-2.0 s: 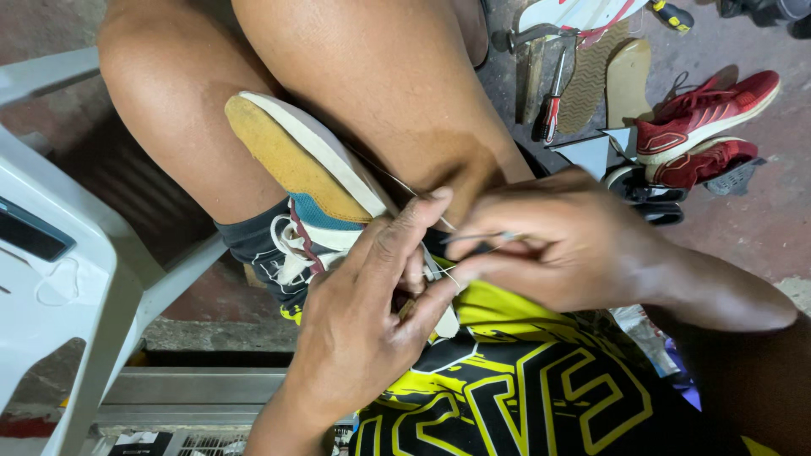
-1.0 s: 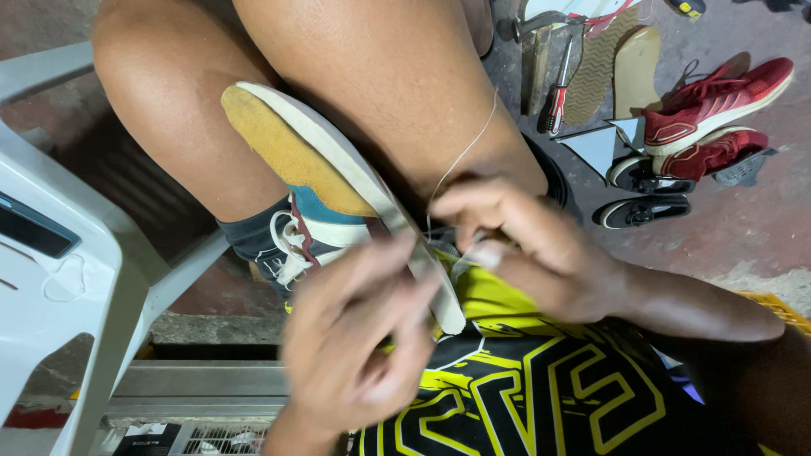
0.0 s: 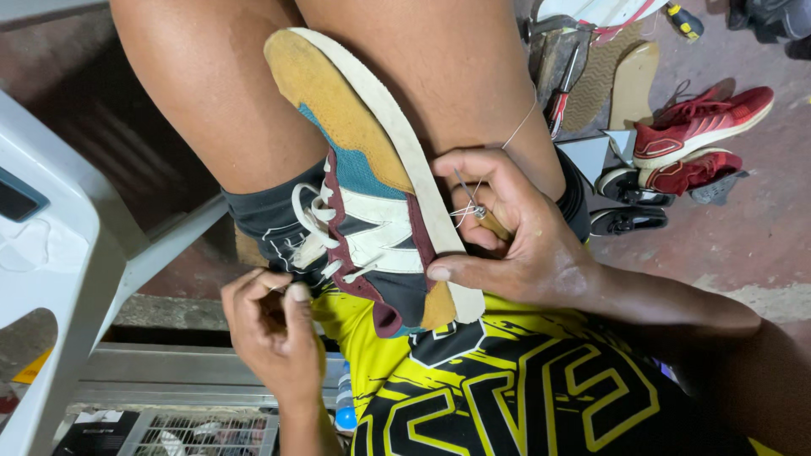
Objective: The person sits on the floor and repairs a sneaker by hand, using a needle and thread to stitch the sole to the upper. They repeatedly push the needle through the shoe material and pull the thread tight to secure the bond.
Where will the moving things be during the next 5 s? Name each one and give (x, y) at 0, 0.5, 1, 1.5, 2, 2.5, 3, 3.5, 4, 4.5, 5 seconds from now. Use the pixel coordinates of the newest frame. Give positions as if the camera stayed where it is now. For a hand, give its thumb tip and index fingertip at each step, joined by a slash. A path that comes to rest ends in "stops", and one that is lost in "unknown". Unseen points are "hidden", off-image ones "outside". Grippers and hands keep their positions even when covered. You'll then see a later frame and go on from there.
multicolored sneaker: (374, 196) (343, 217) (370, 211) (388, 225) (388, 228) (376, 233) (371, 228) (369, 227) (373, 224) (377, 216) (385, 210)
stitching awl with wooden handle: (489, 220) (522, 207) (571, 187) (512, 228) (470, 256) (676, 176) (458, 330) (442, 267) (432, 228) (431, 239) (484, 221)
white stitching thread: (469, 203) (449, 203) (430, 96) (448, 135) (463, 169) (476, 197) (424, 250) (424, 250) (424, 250) (375, 267) (330, 283)
left hand: (287, 291)/(288, 298) (373, 275)/(370, 243) (377, 274)/(371, 241) (421, 275)/(421, 247) (443, 317)/(430, 273) (344, 321)/(344, 246) (359, 322)/(352, 246) (367, 335)/(368, 264) (381, 278)/(379, 252) (389, 272)/(385, 251) (301, 314)/(308, 306)
right hand: (436, 276)/(439, 172) (486, 291)/(464, 163) (531, 205)/(543, 227) (411, 270)/(435, 275) (433, 254)/(453, 258) (683, 185)/(628, 183) (468, 335)/(423, 315) (486, 274)/(434, 256) (485, 242)/(447, 234) (457, 239)/(444, 229) (461, 229)/(458, 227)

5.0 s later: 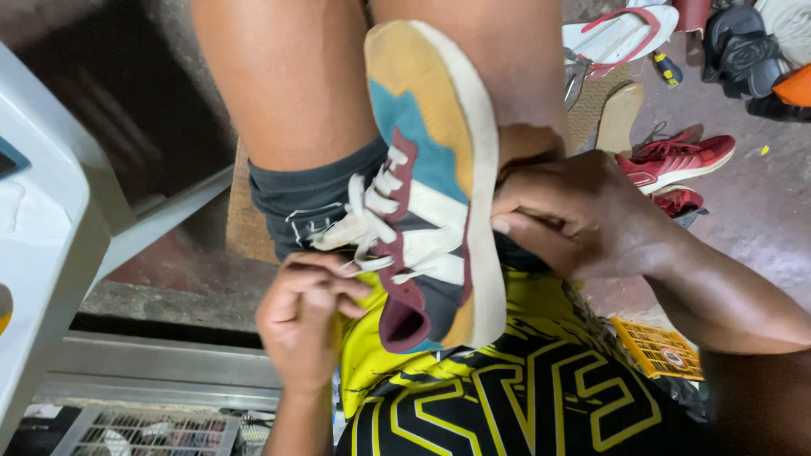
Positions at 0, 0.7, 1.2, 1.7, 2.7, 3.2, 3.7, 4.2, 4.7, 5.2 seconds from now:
multicolored sneaker: (428, 196) (464, 189) (416, 210) (410, 205) (411, 202) (450, 181) (469, 167) (452, 178) (445, 167) (438, 156)
stitching awl with wooden handle: (526, 218) (550, 208) hidden hidden (548, 197) (569, 208) (581, 233) (601, 236) (556, 236) (513, 237)
white stitching thread: (355, 263) (399, 272) hidden hidden (494, 210) (491, 205) (488, 214) (530, 238) (513, 183) (488, 244)
left hand: (327, 289)/(333, 282) (371, 289)/(363, 287) (376, 266)/(400, 235) (406, 264)/(406, 230) (398, 268)/(405, 239) (493, 297)/(468, 267) (477, 221)/(474, 214) (496, 248)/(513, 159) (526, 278)/(507, 127) (521, 257)/(507, 121)
right hand: (501, 223)/(500, 221) (522, 223)/(509, 214) (497, 233)/(486, 224) (500, 239)/(489, 213) (513, 231)/(576, 206) (532, 223)/(591, 208) (522, 260)/(522, 212) (575, 264)/(571, 269) (595, 120)/(615, 115) (526, 228)/(508, 186)

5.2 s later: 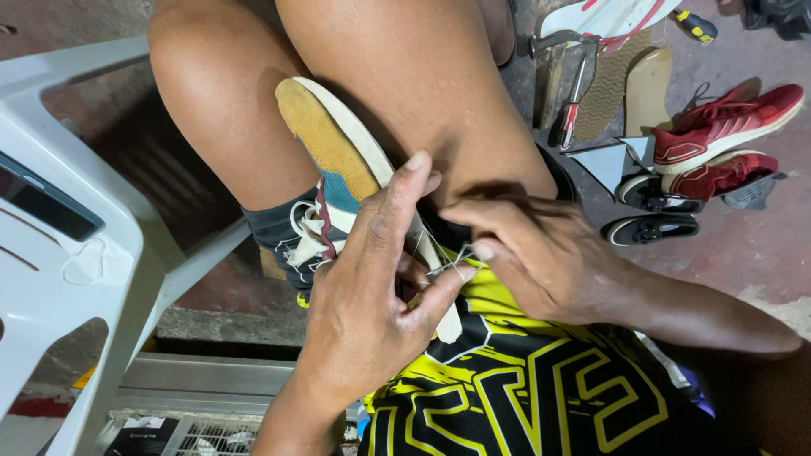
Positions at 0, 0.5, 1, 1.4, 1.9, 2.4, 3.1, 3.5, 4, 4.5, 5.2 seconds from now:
multicolored sneaker: (352, 200) (381, 211) (379, 209) (403, 192) (400, 206) (383, 204) (362, 218) (363, 217) (374, 216) (379, 219) (369, 218)
stitching awl with wooden handle: (469, 251) (514, 214) (488, 217) (493, 213) (491, 217) (501, 229) (571, 199) (474, 233) (523, 180) (419, 294) (650, 52)
white stitching thread: (446, 260) (471, 207) (461, 212) (468, 218) (469, 217) (455, 211) (473, 212) (539, 133) (446, 145) (352, 183) (491, 169)
left hand: (467, 273)/(414, 157) (360, 293)/(365, 270) (307, 288)/(301, 335) (388, 299)/(383, 263) (308, 301)/(297, 341) (376, 286)/(390, 256) (374, 259)/(370, 231) (366, 256)/(367, 238) (381, 282)/(375, 246) (407, 297)/(390, 262) (404, 300)/(404, 254)
right hand: (482, 241)/(458, 203) (485, 266)/(474, 173) (432, 277)/(435, 166) (453, 258)/(461, 160) (445, 262)/(454, 160) (472, 248)/(481, 145) (534, 215)/(527, 220) (457, 265)/(443, 212) (498, 197)/(499, 220) (392, 266)/(422, 257) (640, 75)/(597, 97)

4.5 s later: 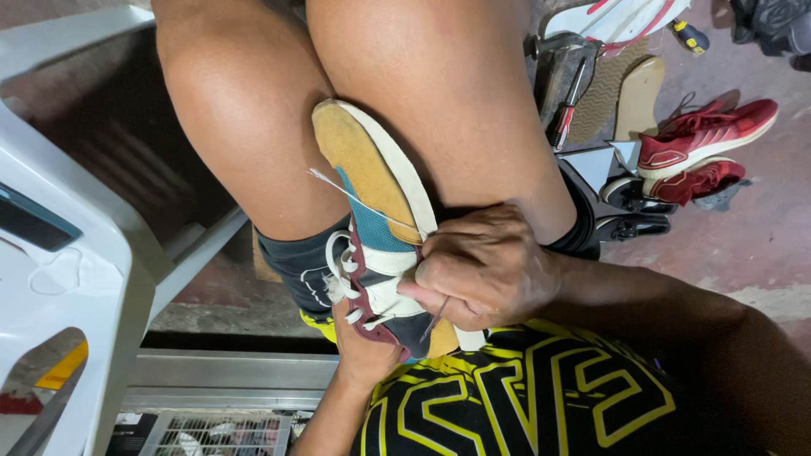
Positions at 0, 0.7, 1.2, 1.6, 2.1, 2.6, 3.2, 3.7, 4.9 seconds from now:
multicolored sneaker: (383, 228) (378, 232) (379, 243) (378, 238) (375, 241) (388, 230) (397, 228) (394, 221) (462, 208)
stitching awl with wooden handle: (437, 317) (688, 73) (442, 294) (442, 283) (453, 251) (452, 228) hidden hidden (566, 186)
white stitching thread: (367, 206) (516, 191) (407, 236) (407, 236) (407, 236) hidden hidden hidden (403, 321)
left hand: (412, 306)/(394, 272) (416, 317)/(413, 267) (348, 322)/(347, 260) (359, 321)/(350, 259) (370, 319)/(378, 271) (400, 276)/(387, 244) (404, 268)/(399, 246) (406, 254)/(397, 232) (288, 329)/(275, 312)
right hand: (407, 287)/(439, 278) (676, 96)/(627, 116) (481, 296)/(445, 284) (482, 288)/(442, 268) (500, 266)/(460, 246) (507, 238)/(460, 226) (485, 226)/(464, 221) (483, 239)/(477, 227) (521, 206)/(524, 207)

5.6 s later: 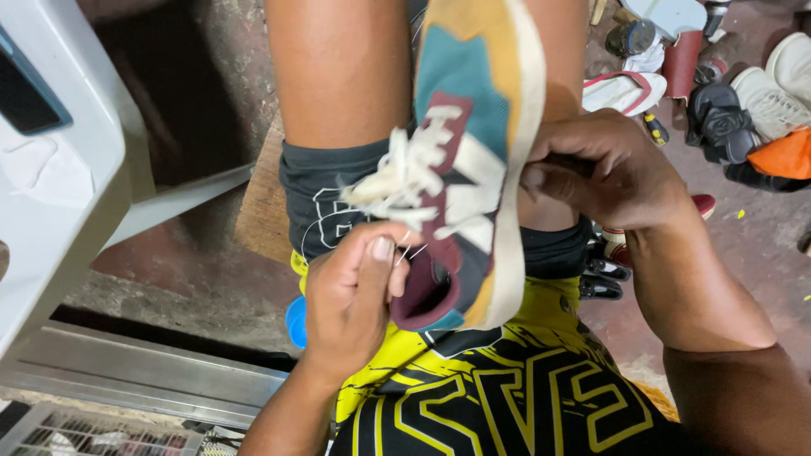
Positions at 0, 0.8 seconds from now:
multicolored sneaker: (471, 165) (420, 176)
left hand: (385, 244)/(410, 241) (408, 232)/(406, 202)
right hand: (526, 183)/(520, 177) (502, 193)/(495, 177)

